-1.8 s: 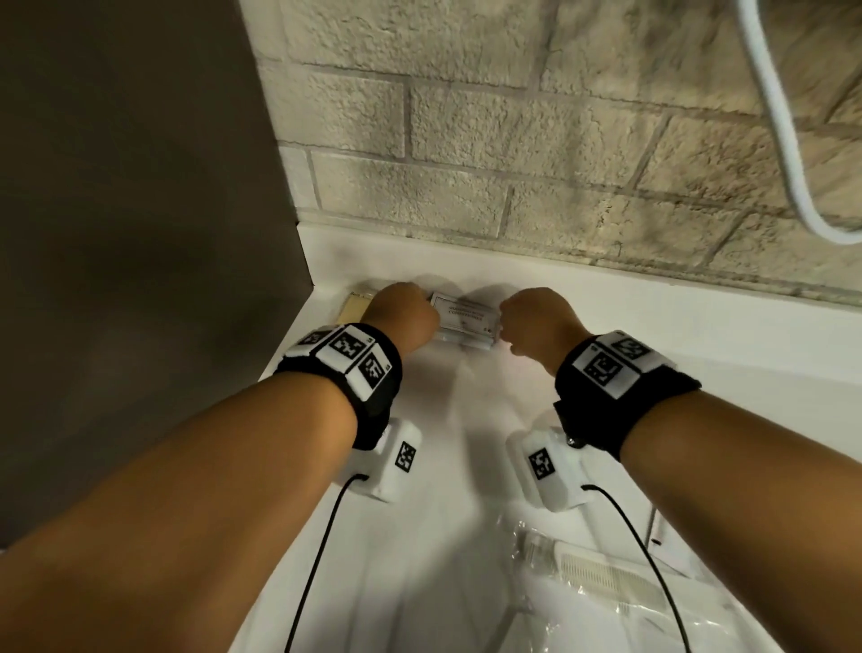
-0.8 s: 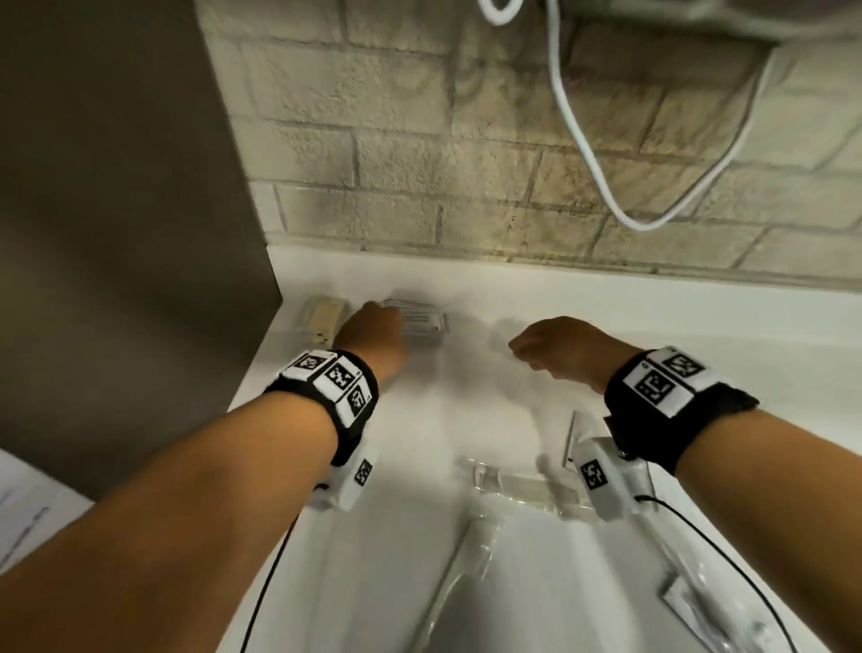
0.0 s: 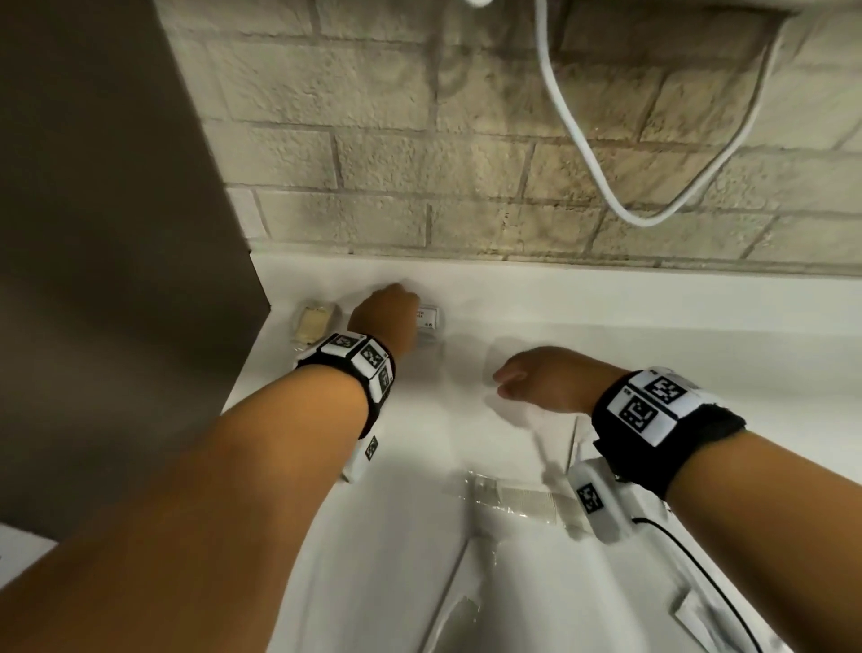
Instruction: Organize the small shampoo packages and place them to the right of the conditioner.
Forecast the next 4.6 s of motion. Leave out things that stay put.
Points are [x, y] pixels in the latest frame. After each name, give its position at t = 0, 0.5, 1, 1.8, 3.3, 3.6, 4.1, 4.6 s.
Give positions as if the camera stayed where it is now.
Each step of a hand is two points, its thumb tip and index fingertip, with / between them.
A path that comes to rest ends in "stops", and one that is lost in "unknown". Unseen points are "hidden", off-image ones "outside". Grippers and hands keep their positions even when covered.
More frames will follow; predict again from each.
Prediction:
stack of conditioner packets: [424, 320] [405, 321] stops
bunch of white shampoo sachets: hidden [692, 480] [672, 463] [705, 497] [855, 464] outside outside outside
left hand: [411, 322]/[411, 307] [591, 449]/[572, 420] [581, 470]/[557, 455] outside/[750, 600] [771, 617]/[740, 574] outside/[790, 648] outside outside
right hand: [498, 387]/[493, 377] [715, 495]/[701, 493] [665, 490]/[683, 483] [703, 514]/[682, 479] [839, 488]/[831, 477] outside outside outside

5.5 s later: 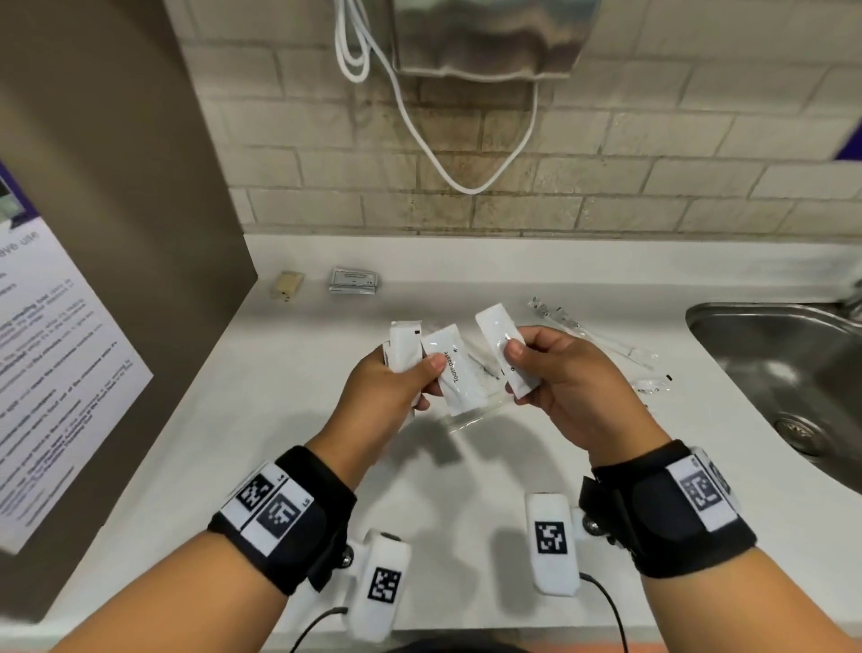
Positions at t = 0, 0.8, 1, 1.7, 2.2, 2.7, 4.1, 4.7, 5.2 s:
bunch of white shampoo sachets: [451, 364] [459, 380] [429, 403] [442, 379] [441, 378] [442, 384] [454, 357] [433, 372] [450, 402]
left hand: [437, 358]/[437, 362] [467, 403]/[460, 399] [451, 387]/[471, 391] [437, 363]/[439, 359] [442, 352]/[456, 358] [406, 333]/[445, 345] [414, 338]/[439, 319] [416, 331]/[438, 313] [471, 381]/[483, 360]
right hand: [505, 346]/[495, 346] [478, 402]/[467, 372] [515, 349]/[521, 344] [517, 392]/[506, 392] [459, 365]/[462, 365] [441, 388]/[441, 382] [460, 343]/[435, 335] [453, 351]/[433, 355] [447, 457]/[396, 321]

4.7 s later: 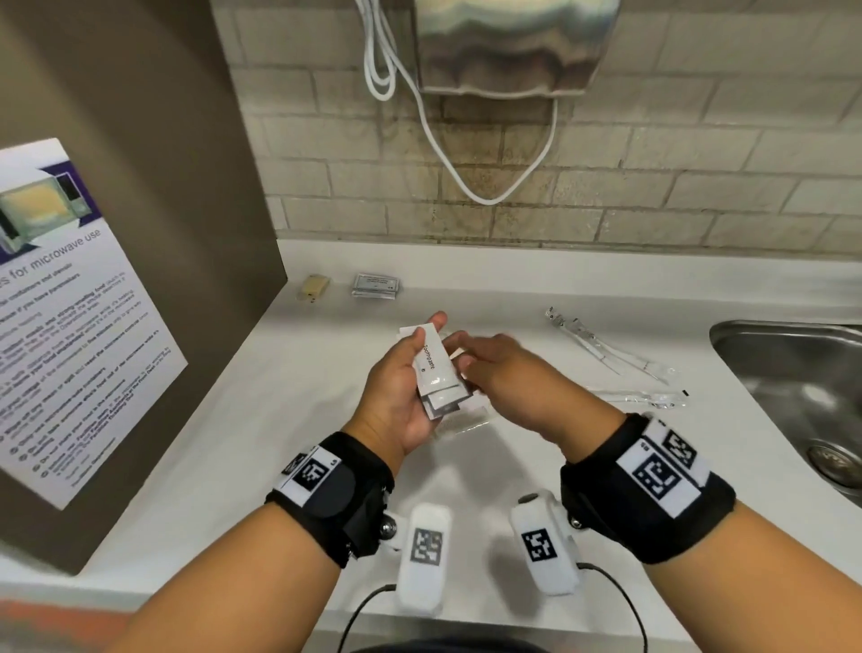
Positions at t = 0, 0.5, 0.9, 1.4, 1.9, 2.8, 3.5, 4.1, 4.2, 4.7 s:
bunch of white shampoo sachets: [436, 370] [448, 398] [441, 403] [422, 357] [460, 444] [465, 370] [462, 307] [449, 292] stops
left hand: [423, 331]/[446, 315] [471, 379]/[482, 360] [463, 376]/[472, 348] [438, 338]/[435, 309] [442, 457]/[447, 428] [451, 381]/[443, 383] [448, 299]/[451, 299] [430, 279]/[431, 285] [432, 278]/[433, 280] [436, 300]/[444, 283]
right hand: [455, 350]/[436, 353] [443, 449]/[401, 319] [429, 464]/[396, 334] [434, 374]/[435, 367] [477, 448]/[474, 438] [482, 384]/[479, 360] [475, 299]/[475, 294] [459, 294]/[469, 297] [458, 292]/[466, 296] [459, 306]/[463, 287]

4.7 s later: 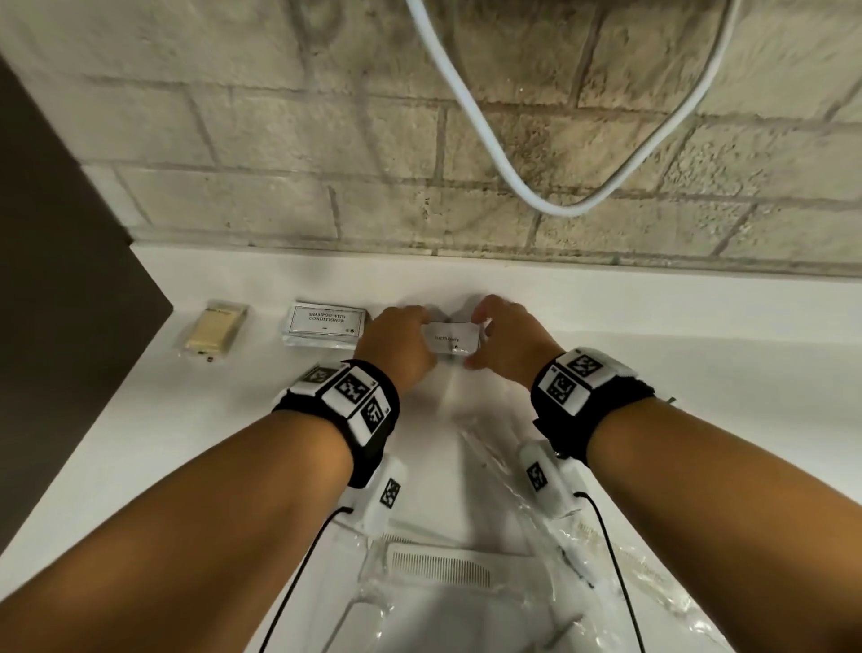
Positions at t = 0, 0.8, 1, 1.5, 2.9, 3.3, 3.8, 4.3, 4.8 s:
left hand: [430, 356]/[442, 321] [437, 333]/[446, 318] [440, 331]/[435, 319] [437, 344]/[423, 319] [434, 339]/[429, 327] [410, 333]/[431, 328] [406, 333]/[420, 330] [424, 341]/[417, 318] [422, 337]/[419, 313]
right hand: [468, 365]/[474, 326] [465, 346]/[464, 329] [470, 345]/[460, 328] [468, 346]/[473, 317] [458, 367]/[478, 345] [458, 371]/[460, 351] [485, 355]/[483, 350] [479, 324]/[463, 317] [492, 345]/[459, 352]

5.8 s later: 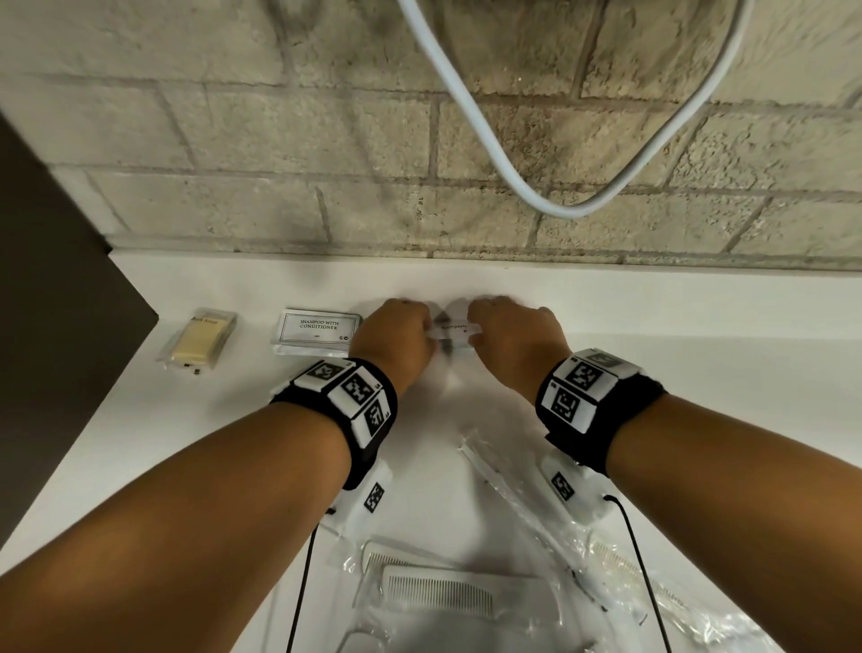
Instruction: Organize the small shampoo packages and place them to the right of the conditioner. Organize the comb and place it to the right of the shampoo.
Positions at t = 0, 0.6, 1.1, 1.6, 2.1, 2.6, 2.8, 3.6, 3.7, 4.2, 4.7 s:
white comb in clear wrapper: [361, 642] [361, 642] [361, 642] [361, 642] outside outside outside outside outside [463, 646] [471, 609]
pair of wrapped white combs: [455, 592] [455, 592] [455, 592] [455, 592] [482, 600] outside outside outside outside outside outside
white comb in clear wrapper: hidden hidden outside outside outside outside outside outside outside [455, 626] [472, 600]
white comb in clear wrapper: hidden hidden hidden hidden hidden [691, 641] [691, 641] [684, 629] [683, 627] [679, 620] outside
left hand: [437, 337]/[430, 325] [434, 339]/[426, 316] [462, 412]/[444, 390] outside outside outside outside outside outside outside outside
right hand: [475, 329]/[469, 318] [476, 344]/[478, 316] [588, 420]/[581, 429] [505, 644]/[507, 583] outside outside outside outside [701, 634]/[698, 593] [673, 623]/[732, 646] [551, 568]/[572, 614]

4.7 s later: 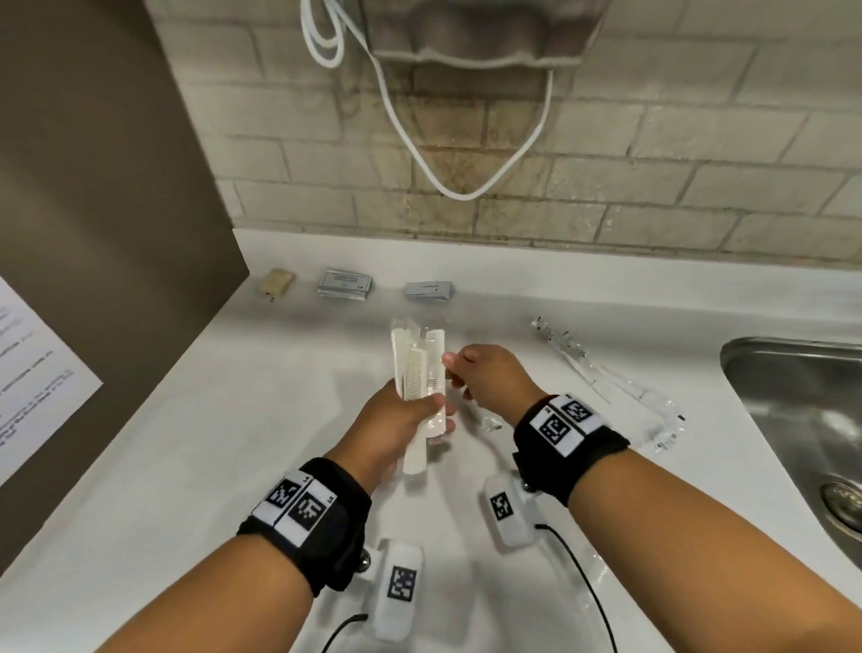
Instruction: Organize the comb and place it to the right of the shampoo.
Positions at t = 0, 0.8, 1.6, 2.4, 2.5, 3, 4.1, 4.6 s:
white comb in clear wrapper: [408, 386] [432, 347] [440, 346] [410, 346] [408, 345] [401, 334] [426, 330] [438, 310]
pair of wrapped white combs: [415, 386] [439, 346] [446, 349] [416, 356] [413, 355] [425, 347] [484, 315] [490, 329]
white comb in clear wrapper: [411, 389] [436, 356] [443, 364] [414, 365] [412, 364] [407, 353] [424, 347] [437, 322]
white comb in clear wrapper: [435, 380] [459, 344] [479, 333] [464, 325] [463, 322] [457, 325] hidden hidden
left hand: [441, 397]/[446, 381] [466, 362]/[465, 347] [458, 370]/[459, 374] [416, 349]/[429, 355] [412, 349]/[427, 354] [425, 343]/[427, 336] [448, 346]/[444, 339] [447, 331]/[449, 330]
right hand: [444, 357]/[452, 379] [462, 335]/[469, 335] [498, 284]/[487, 293] [442, 356]/[462, 343] [447, 351]/[467, 334] [458, 304]/[463, 300] [523, 278]/[525, 285] [484, 321]/[494, 314]

